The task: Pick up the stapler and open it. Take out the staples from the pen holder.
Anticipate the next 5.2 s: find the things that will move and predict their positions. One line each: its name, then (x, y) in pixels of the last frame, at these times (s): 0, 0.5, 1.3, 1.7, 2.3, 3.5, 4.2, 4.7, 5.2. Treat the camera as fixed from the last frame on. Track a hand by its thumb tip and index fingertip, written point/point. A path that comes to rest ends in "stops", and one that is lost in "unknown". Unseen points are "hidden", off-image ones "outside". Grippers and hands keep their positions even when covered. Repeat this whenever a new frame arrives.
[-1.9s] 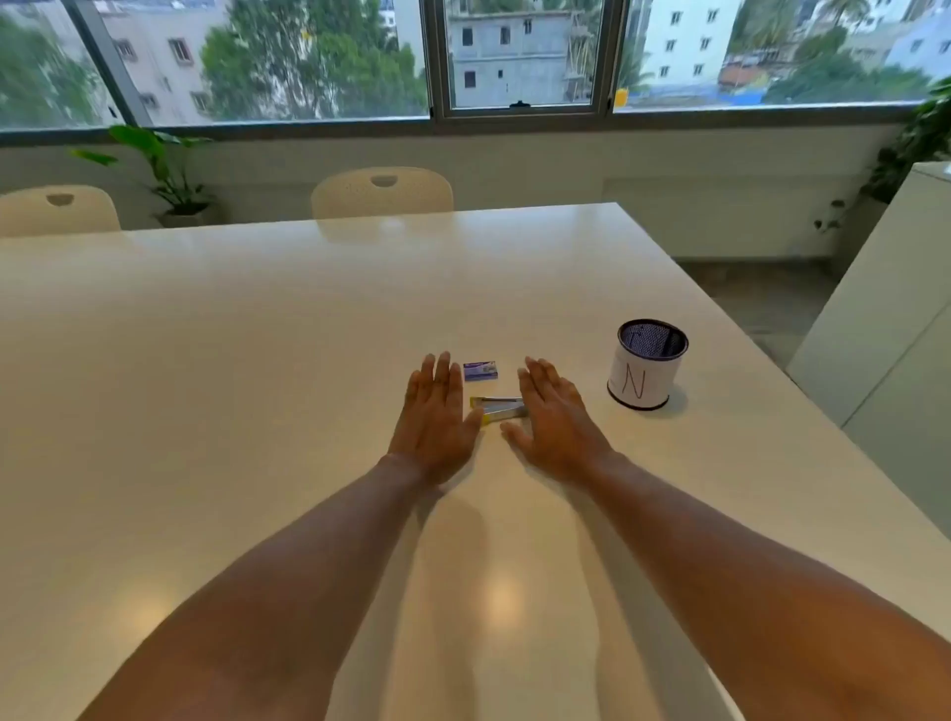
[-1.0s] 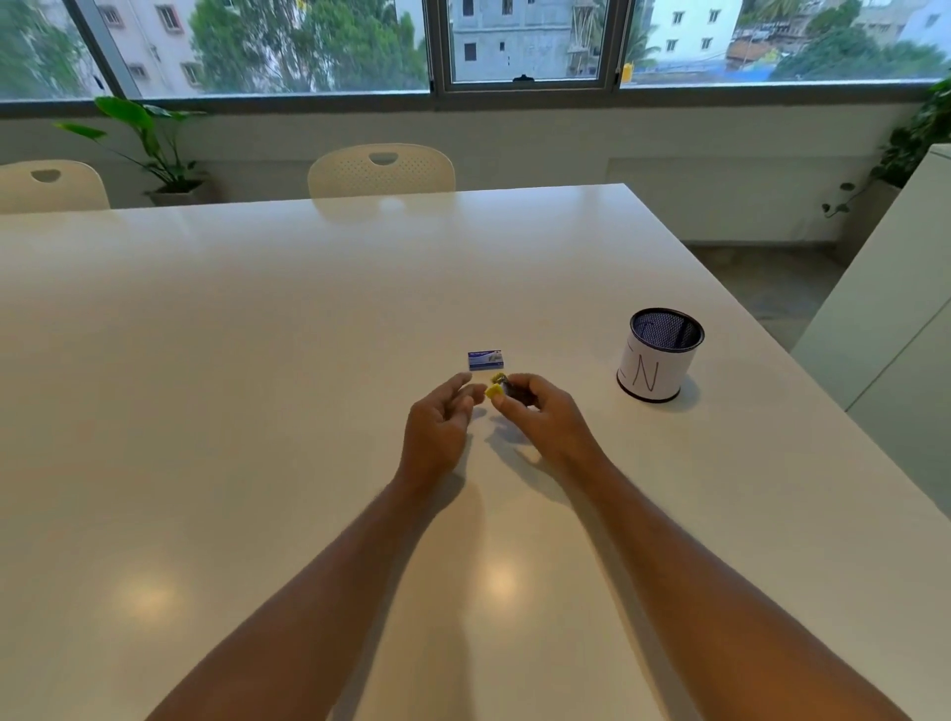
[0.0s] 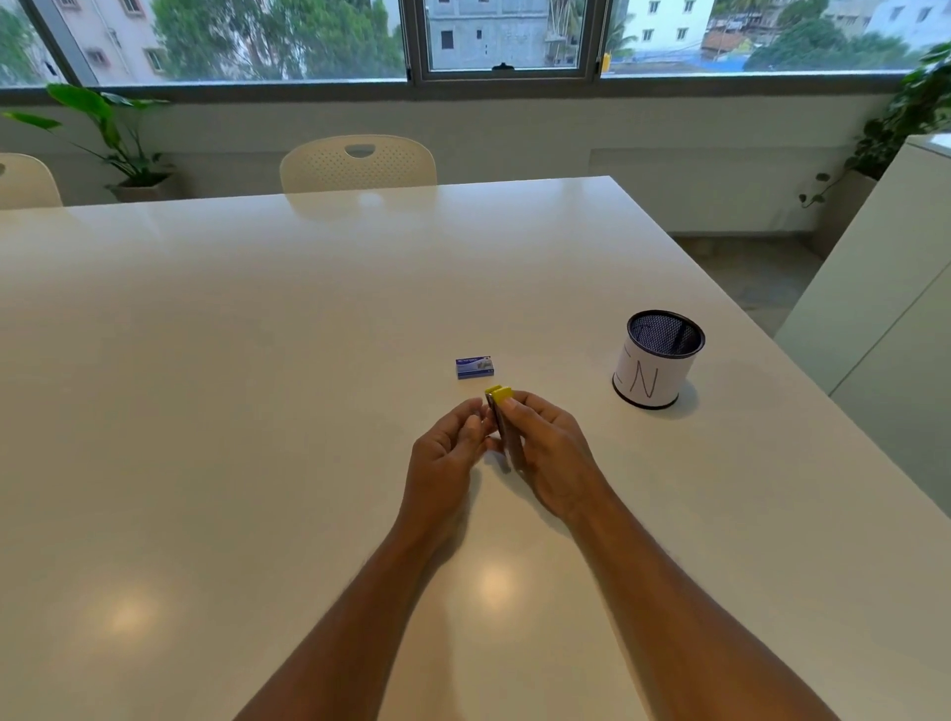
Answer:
yellow and silver stapler: (505, 425) (489, 436) (483, 443) (477, 479) (480, 485) (483, 486) (482, 498) (468, 511) (479, 505)
left hand: (472, 420)/(482, 401) (479, 423)/(492, 411) (456, 420)/(476, 408) (459, 422)/(477, 410) (462, 423)/(486, 414) (467, 430)/(484, 411) (491, 428)/(497, 402) (510, 423)/(513, 417) (512, 424)/(506, 408)
right hand: (507, 399)/(485, 396) (496, 416)/(484, 404) (496, 434)/(497, 426) (508, 526)/(492, 520) (498, 423)/(470, 405) (486, 465)/(477, 454) (520, 428)/(488, 437) (514, 438)/(480, 436) (514, 435)/(483, 436)

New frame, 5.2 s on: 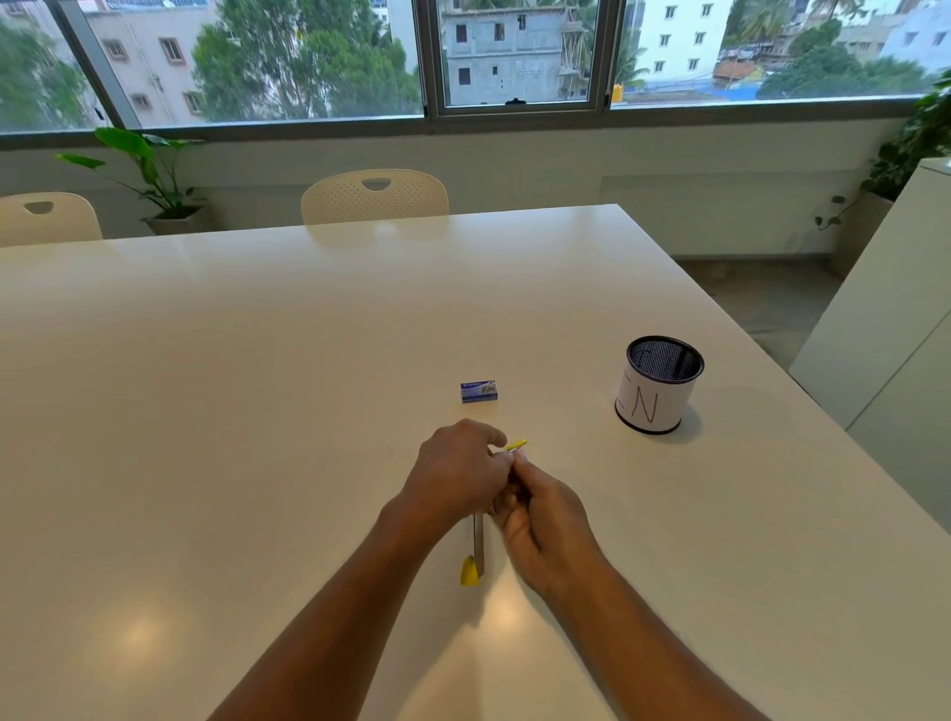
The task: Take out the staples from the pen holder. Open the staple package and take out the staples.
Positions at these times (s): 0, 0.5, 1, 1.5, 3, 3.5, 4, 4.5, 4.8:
yellow and silver stapler: (478, 528) (464, 526) (512, 444) (514, 432) (468, 499) (470, 464) (488, 456) stops
left hand: (511, 447)/(506, 432) (510, 443)/(502, 443) (508, 434)/(502, 429) (508, 421)/(501, 412) (465, 456)/(473, 440) (460, 457)/(461, 445) (445, 464)/(449, 450) (442, 454)/(443, 429) (435, 417)/(444, 402)
right hand: (514, 459)/(483, 460) (513, 456)/(482, 454) (515, 456)/(482, 449) (507, 464)/(484, 451) (652, 345)/(645, 345) (487, 493)/(483, 482) (523, 459)/(508, 449) (501, 410)/(500, 380) (482, 402)/(485, 380)

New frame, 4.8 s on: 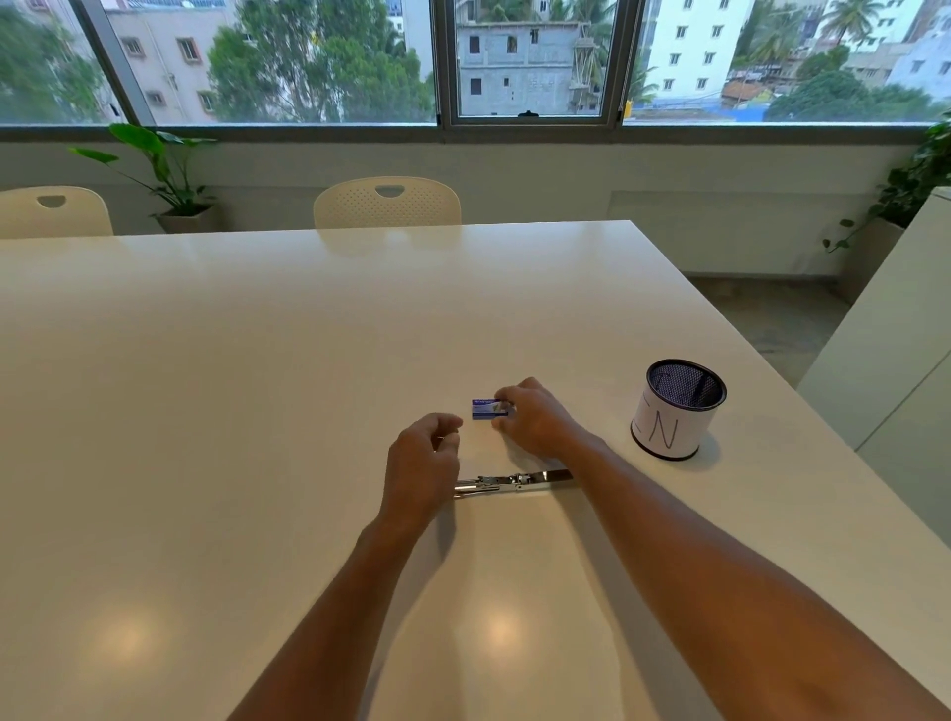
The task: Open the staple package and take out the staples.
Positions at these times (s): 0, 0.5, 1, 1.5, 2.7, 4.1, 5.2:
small blue staple box: (490, 409) (490, 432) (482, 428) (482, 427) (476, 422) (475, 422) (481, 415)
left hand: (449, 434)/(458, 419) (476, 427)/(465, 435) (466, 431)/(468, 438) (466, 428)/(470, 436) (459, 426)/(461, 428) (455, 425)/(459, 429) (473, 413)/(464, 408)
right hand: (495, 419)/(498, 396) (500, 446)/(497, 419) (504, 439)/(503, 414) (522, 423)/(504, 418) (513, 423)/(505, 418) (531, 408)/(521, 403) (500, 403)/(498, 400)

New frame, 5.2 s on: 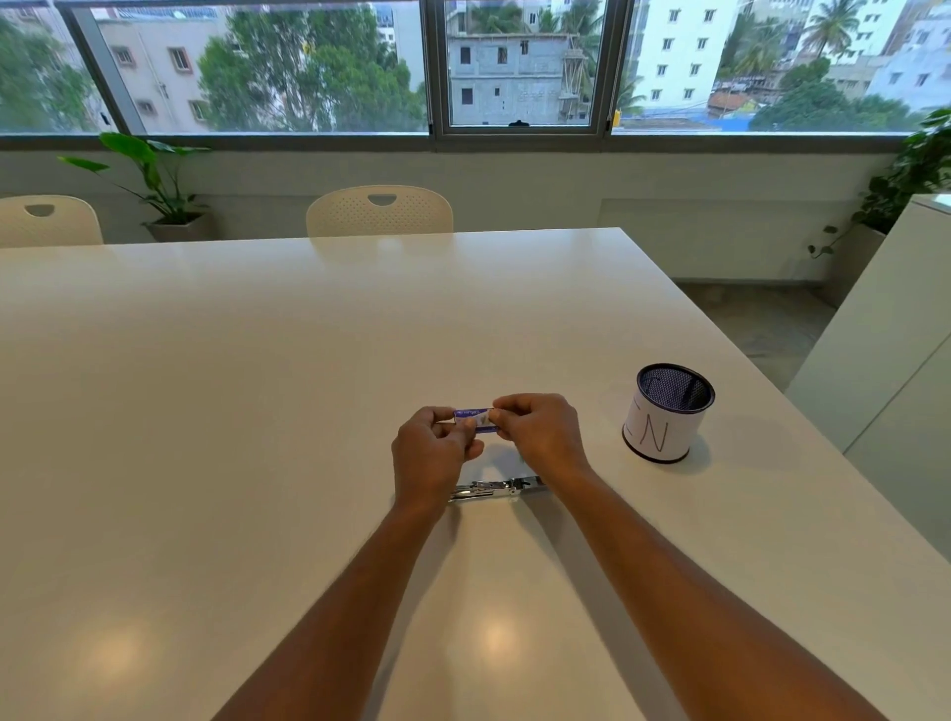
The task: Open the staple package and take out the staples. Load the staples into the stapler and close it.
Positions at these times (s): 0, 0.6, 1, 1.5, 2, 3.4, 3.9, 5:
yellow and silver stapler: (504, 488) (504, 488) (504, 488) (505, 490) (478, 488) (486, 532) stops
short silver staple strip: hidden (526, 452) (532, 438) (531, 444) (529, 450) (529, 450) hidden (480, 473)
left hand: (466, 419)/(457, 414) (460, 421)/(448, 421) (440, 438)/(446, 436) (452, 502)/(461, 484) (443, 477)/(453, 448) (475, 487)/(481, 456) (472, 483)/(480, 460) (469, 482)/(478, 456)
right hand: (493, 409)/(491, 405) (526, 448)/(526, 444) (539, 436)/(534, 449) (528, 446)/(528, 431) (485, 497)/(488, 498) (486, 496)/(476, 481) (507, 464)/(493, 450) (479, 484)/(474, 468)

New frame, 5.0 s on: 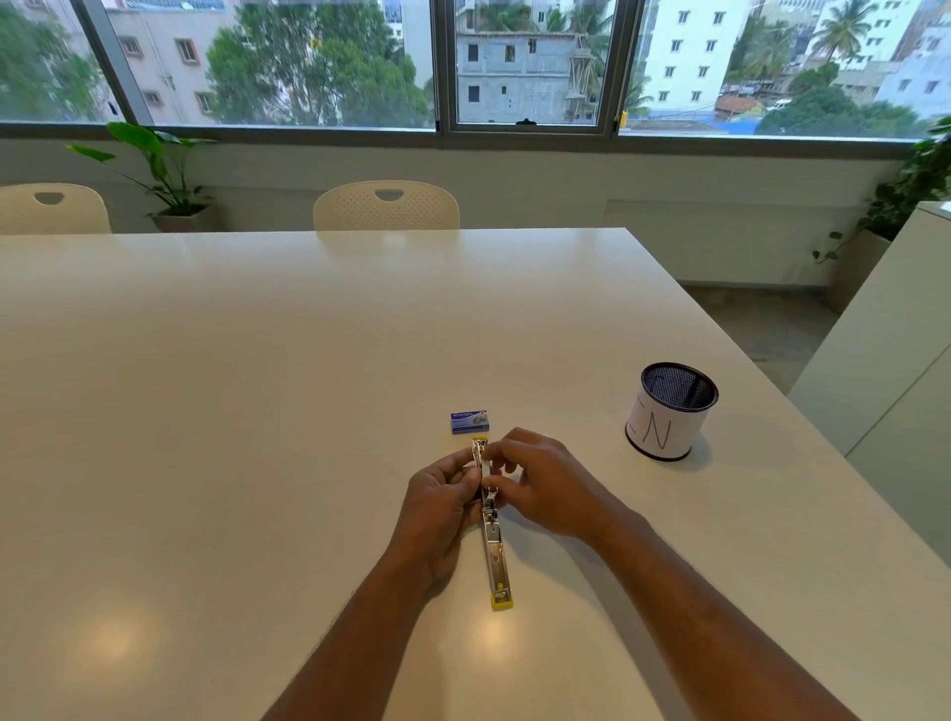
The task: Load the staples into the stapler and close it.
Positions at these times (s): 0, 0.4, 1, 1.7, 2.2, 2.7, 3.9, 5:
yellow and silver stapler: (490, 523) (490, 524) (489, 525) (490, 527) (491, 526) (492, 528) (490, 475) (497, 493)
left hand: (474, 474)/(483, 450) (476, 477)/(488, 453) (476, 470)/(484, 451) (474, 470)/(484, 451) (477, 470)/(487, 452) (481, 475)/(485, 452) (483, 471)/(486, 444) (489, 450)/(503, 452)
right hand: (484, 476)/(479, 461) (487, 477)/(477, 463) (504, 479)/(482, 482) (517, 468)/(484, 460) (510, 472)/(485, 449) (492, 474)/(483, 468) (489, 452)/(492, 448) (499, 461)/(481, 459)

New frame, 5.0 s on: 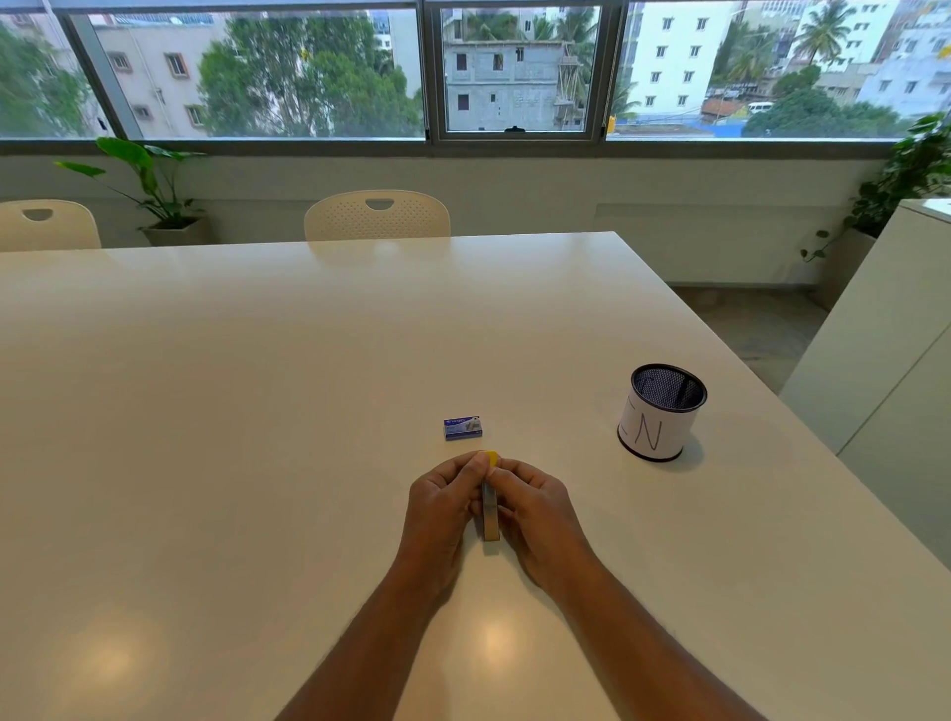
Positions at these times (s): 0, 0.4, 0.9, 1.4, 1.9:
yellow and silver stapler: (490, 498) (491, 500) (495, 472) stops
left hand: (480, 456)/(494, 457) (478, 456)/(494, 458) (476, 481)/(468, 440) (472, 487)/(473, 453) (477, 489)/(466, 445)
right hand: (491, 466)/(473, 464) (490, 467)/(472, 467) (501, 490)/(499, 452) (515, 475)/(505, 441) (507, 478)/(502, 441)

